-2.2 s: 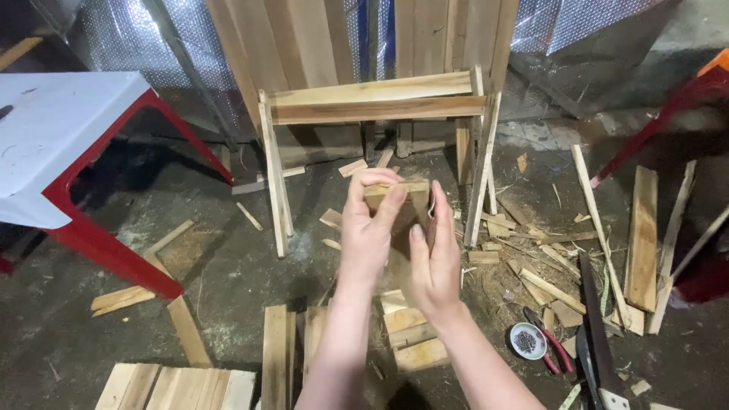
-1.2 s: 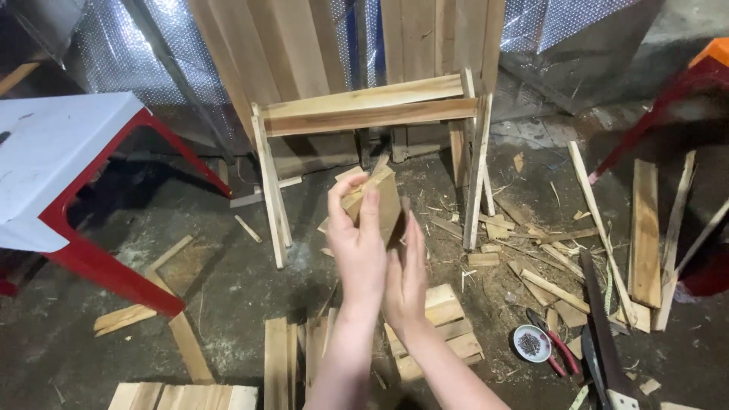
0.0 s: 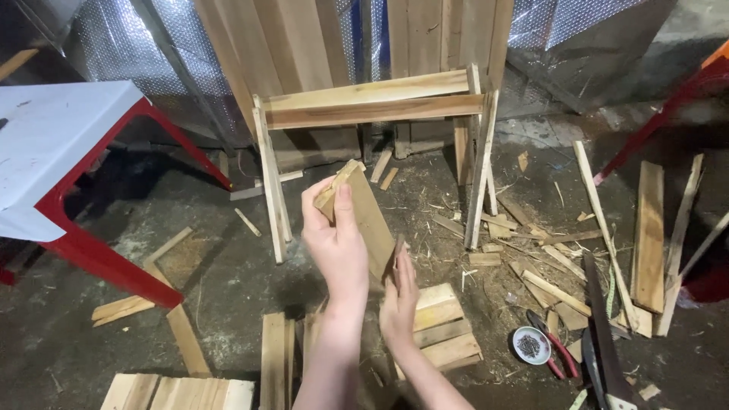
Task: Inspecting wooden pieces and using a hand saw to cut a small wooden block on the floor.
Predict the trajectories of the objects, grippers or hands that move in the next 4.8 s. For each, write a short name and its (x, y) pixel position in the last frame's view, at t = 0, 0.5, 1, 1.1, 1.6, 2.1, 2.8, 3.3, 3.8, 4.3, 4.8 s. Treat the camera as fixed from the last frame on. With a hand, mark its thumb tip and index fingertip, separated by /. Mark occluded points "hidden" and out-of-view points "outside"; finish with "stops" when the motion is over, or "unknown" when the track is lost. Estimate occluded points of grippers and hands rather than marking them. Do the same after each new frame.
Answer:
long pale wooden plank: (370, 228) (349, 235) (344, 236) (345, 237) (346, 228) (321, 246) (328, 247) (376, 240) (511, 165) (404, 256) (419, 245)
piece of sandpaper: (395, 255) (390, 272) (397, 289) (392, 290) (385, 252) (386, 272) (374, 271) (432, 242) (538, 189) (438, 243) (466, 157)
left hand: (341, 189)/(338, 184) (306, 191)/(305, 185) (298, 190)/(296, 188) (300, 190)/(296, 186) (312, 188)/(308, 180) (283, 234)/(233, 185) (304, 203)/(303, 193) (242, 234)/(275, 216) (385, 229)/(383, 235) (404, 228)/(397, 204) (431, 232)/(427, 229)
right hand: (391, 284)/(402, 247) (383, 296)/(396, 262) (384, 310)/(398, 282) (385, 319)/(395, 287) (389, 278)/(391, 241) (394, 303)/(389, 269) (379, 290)/(377, 261) (505, 249)/(491, 243) (506, 176)/(515, 167) (430, 257)/(429, 236) (481, 167)/(462, 149)

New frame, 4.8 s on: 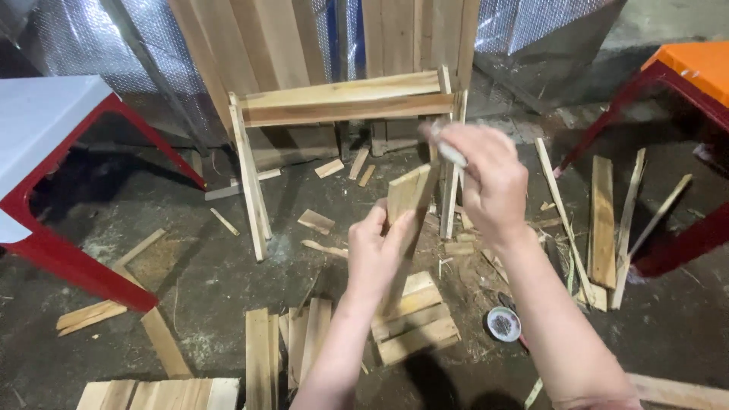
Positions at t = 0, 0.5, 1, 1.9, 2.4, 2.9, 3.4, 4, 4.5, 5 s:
long pale wooden plank: (403, 225) (407, 249) (410, 226) (411, 217) (414, 228) (412, 234) (417, 237) (417, 239) (419, 240) (423, 241)
piece of sandpaper: (444, 142) (400, 198) (422, 166) (401, 179) (433, 214) (429, 227) (434, 231) (441, 199) (435, 187) (433, 180)
left hand: (414, 213)/(410, 211) (411, 220)/(413, 213) (414, 221)/(411, 214) (408, 212)/(407, 208) (401, 211)/(398, 218) (409, 208)/(397, 198) (410, 201)/(394, 203) (409, 202)/(391, 202) (419, 204)/(399, 207) (427, 206)/(403, 212)
right hand: (457, 151)/(440, 136) (410, 220)/(386, 183) (422, 188)/(406, 166) (421, 197)/(412, 176) (427, 217)/(418, 204) (431, 221)/(418, 218) (430, 237)/(420, 234) (434, 203)/(420, 213) (445, 198)/(426, 202) (446, 187)/(426, 184)

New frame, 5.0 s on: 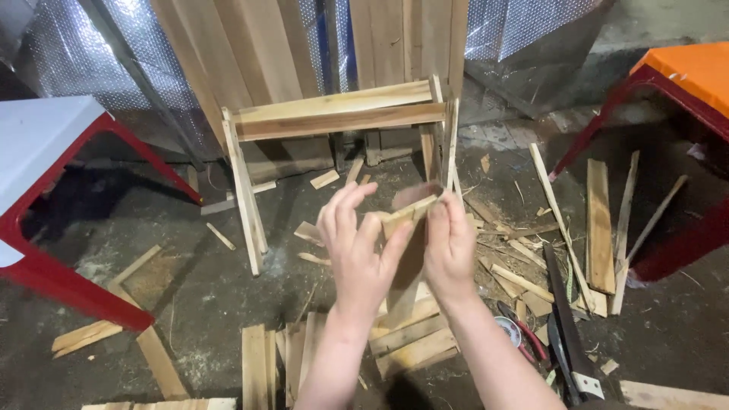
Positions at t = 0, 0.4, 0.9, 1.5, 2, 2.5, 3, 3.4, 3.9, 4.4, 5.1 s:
long pale wooden plank: (410, 257) (397, 280) (385, 278) (380, 265) (380, 267) (377, 266) (385, 258) (376, 254) (358, 255) (354, 259) (352, 281)
piece of sandpaper: (419, 195) (411, 250) (396, 245) (397, 274) (401, 275) (397, 277) (416, 261) (401, 262) (396, 278) (390, 271) (429, 266)
left hand: (412, 223)/(390, 229) (415, 270)/(433, 226) (384, 234)/(394, 189) (385, 220)/(386, 187) (397, 216)/(383, 203) (388, 218)/(327, 174) (358, 212)/(367, 191) (340, 210)/(350, 192) (315, 208)/(324, 190) (311, 215)/(323, 195) (274, 215)/(297, 239)
right hand: (433, 201)/(412, 198) (412, 255)/(392, 263) (395, 263)/(380, 238) (395, 280)/(386, 271) (397, 280)/(393, 287) (393, 284)/(387, 279) (419, 269)/(412, 258) (400, 278)/(400, 261) (396, 285)/(395, 283) (390, 276)/(392, 274) (443, 254)/(443, 251)

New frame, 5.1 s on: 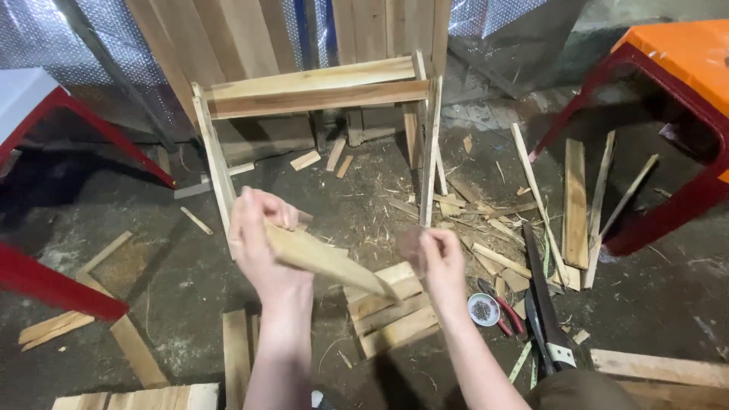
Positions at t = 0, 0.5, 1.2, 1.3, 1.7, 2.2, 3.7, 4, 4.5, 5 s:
long pale wooden plank: (330, 262) (315, 262) (316, 267) (317, 266) (308, 262) (307, 257) (316, 260) (324, 259) (311, 256) (304, 252)
piece of sandpaper: (410, 246) (365, 274) (385, 290) (376, 286) (345, 273) (312, 244) (359, 268) (378, 282) (324, 237) (321, 239)
left hand: (244, 193)/(270, 219) (244, 205)/(264, 241) (230, 214)/(247, 246) (235, 212)/(247, 246) (229, 213)/(243, 244) (264, 208)/(286, 227) (262, 205)/(290, 197) (277, 205)/(307, 199) (277, 211)/(291, 174) (285, 206)/(303, 167)
right hand: (424, 234)/(424, 231) (364, 274)/(367, 276) (386, 291)/(388, 297) (379, 286)/(380, 291) (345, 275)/(344, 273) (321, 248)/(318, 245) (365, 282)/(358, 263) (383, 288)/(375, 274) (345, 268)/(327, 240) (344, 285)/(327, 252)

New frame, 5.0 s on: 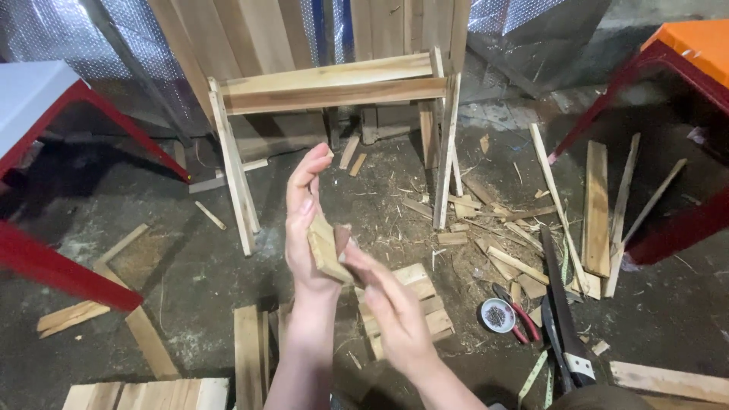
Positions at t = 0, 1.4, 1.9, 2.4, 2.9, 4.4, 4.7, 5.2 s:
long pale wooden plank: (328, 253) (344, 257) (354, 270) (336, 259) (339, 262) (377, 218) (361, 234) (362, 238)
piece of sandpaper: (343, 239) (366, 270) (414, 315) (368, 257) (397, 280) (402, 214) (395, 258) (398, 273)
left hand: (310, 205)/(329, 165) (318, 196)/(360, 206) (306, 196)/(346, 212) (294, 198)/(337, 210) (284, 200)/(333, 201) (354, 188)/(379, 171) (314, 189)/(345, 164) (315, 194)/(336, 167)
right hand: (366, 288)/(349, 253) (372, 289)/(370, 253) (421, 321)/(418, 307) (374, 274)/(358, 263) (397, 287)/(392, 284) (391, 228)/(389, 201) (395, 265)/(391, 250) (400, 273)/(395, 265)

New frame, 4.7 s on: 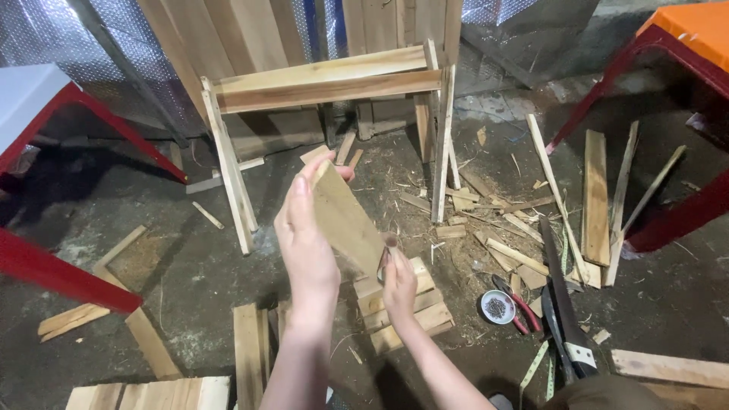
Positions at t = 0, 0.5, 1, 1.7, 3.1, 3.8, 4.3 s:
long pale wooden plank: (347, 224) (349, 229) (368, 232) (369, 219) (492, 272) (443, 232) (460, 265)
piece of sandpaper: (388, 251) (393, 267) (459, 341) (474, 348) stops
left hand: (297, 180)/(330, 155) (298, 185)/(321, 158) (323, 184)/(348, 158) (374, 213)/(363, 202) (465, 336)/(460, 326) (485, 286)/(418, 221) (433, 311)/(429, 253)
right hand: (391, 259)/(387, 244) (396, 267)/(392, 260) (468, 331)/(483, 317) (404, 287)/(407, 274) (514, 242)/(512, 245) (424, 328)/(431, 323) (579, 254)/(574, 223)

